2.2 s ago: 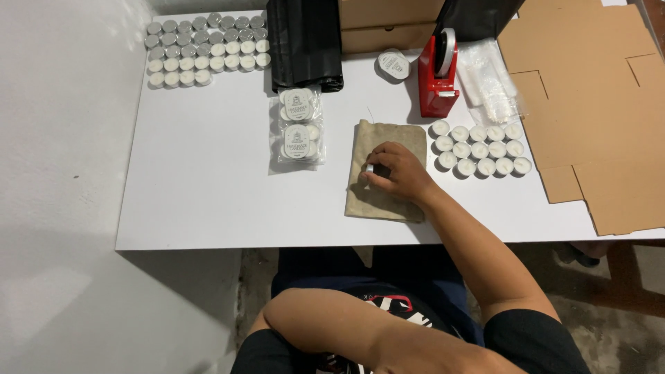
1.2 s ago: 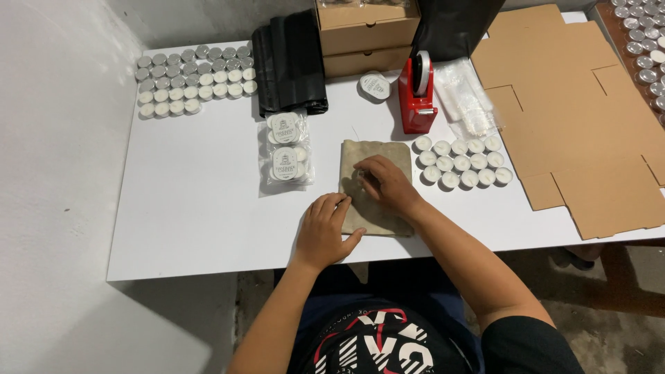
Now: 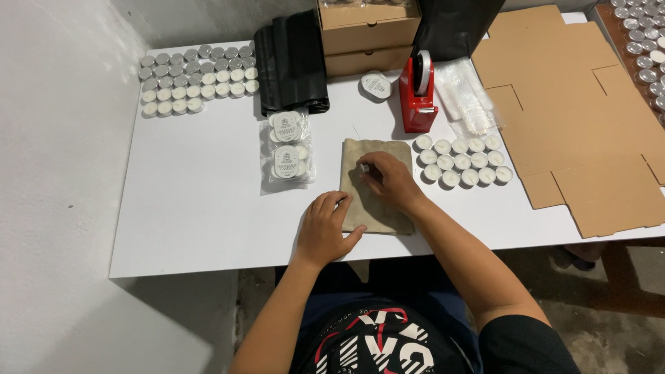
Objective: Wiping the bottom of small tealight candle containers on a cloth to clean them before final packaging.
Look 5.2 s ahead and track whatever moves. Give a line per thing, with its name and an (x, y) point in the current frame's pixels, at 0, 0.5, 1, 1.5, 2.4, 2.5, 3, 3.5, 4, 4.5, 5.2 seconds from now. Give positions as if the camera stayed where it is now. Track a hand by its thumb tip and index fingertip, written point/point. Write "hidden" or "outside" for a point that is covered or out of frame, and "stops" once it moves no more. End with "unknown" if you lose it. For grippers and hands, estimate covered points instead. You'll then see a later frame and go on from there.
right hand: (363, 179)/(361, 161) (359, 184)/(359, 168) (366, 186)/(362, 168) (363, 183)/(358, 168) (360, 186)/(363, 172) (363, 187)/(359, 173) (355, 193)/(367, 166) (356, 190)/(367, 168) (355, 193)/(366, 167) (357, 193)/(363, 167) (355, 183)/(368, 169)

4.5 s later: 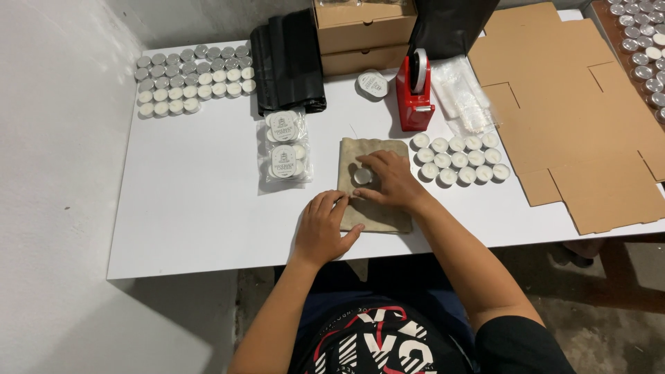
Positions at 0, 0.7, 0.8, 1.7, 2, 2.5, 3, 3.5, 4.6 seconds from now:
right hand: (355, 192)/(361, 165) (353, 181)/(366, 167) (350, 184)/(367, 165) (353, 177)/(367, 165) stops

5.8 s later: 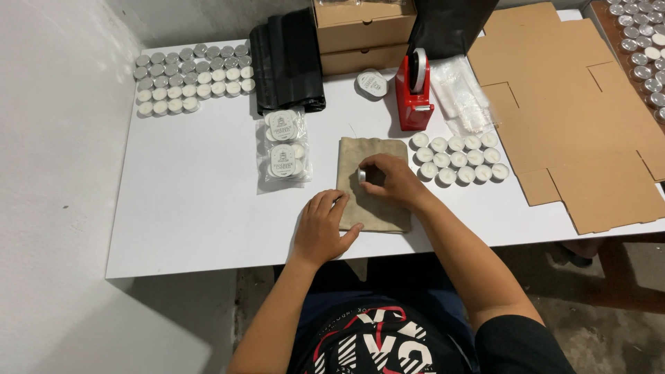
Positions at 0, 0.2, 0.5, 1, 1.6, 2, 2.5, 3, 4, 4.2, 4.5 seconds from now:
right hand: (361, 184)/(361, 164) (360, 184)/(361, 163) (357, 189)/(362, 173) (359, 178)/(360, 162) (359, 180)/(359, 163) (359, 175)/(358, 164) (356, 189)/(361, 177) (357, 188)/(361, 172) (359, 177)/(362, 164) (356, 191)/(363, 178) (365, 168)/(362, 162)

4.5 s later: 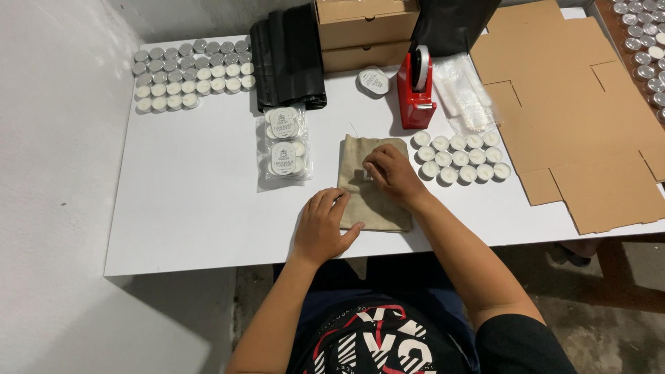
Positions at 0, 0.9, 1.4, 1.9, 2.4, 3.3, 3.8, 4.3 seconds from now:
white tealight candle in metal cup: (370, 171) (360, 181) (406, 170) (462, 155) stops
beige wiping cloth: (375, 185) (375, 185) (375, 185) (375, 185) (375, 185) (368, 208) (363, 199) (361, 202)
left hand: (361, 225)/(348, 196) (361, 225)/(348, 197) (356, 232)/(349, 198) (361, 225)/(348, 197) (362, 227)/(349, 197) (345, 243)/(340, 244) (367, 231)/(355, 201) (339, 223)/(347, 206)
right hand: (366, 166)/(363, 161) (357, 189)/(362, 175) (424, 150)/(386, 173) (449, 160)/(458, 145) (420, 195)/(427, 170) (391, 236)/(391, 237) (376, 207)/(373, 191) (387, 218)/(385, 191)

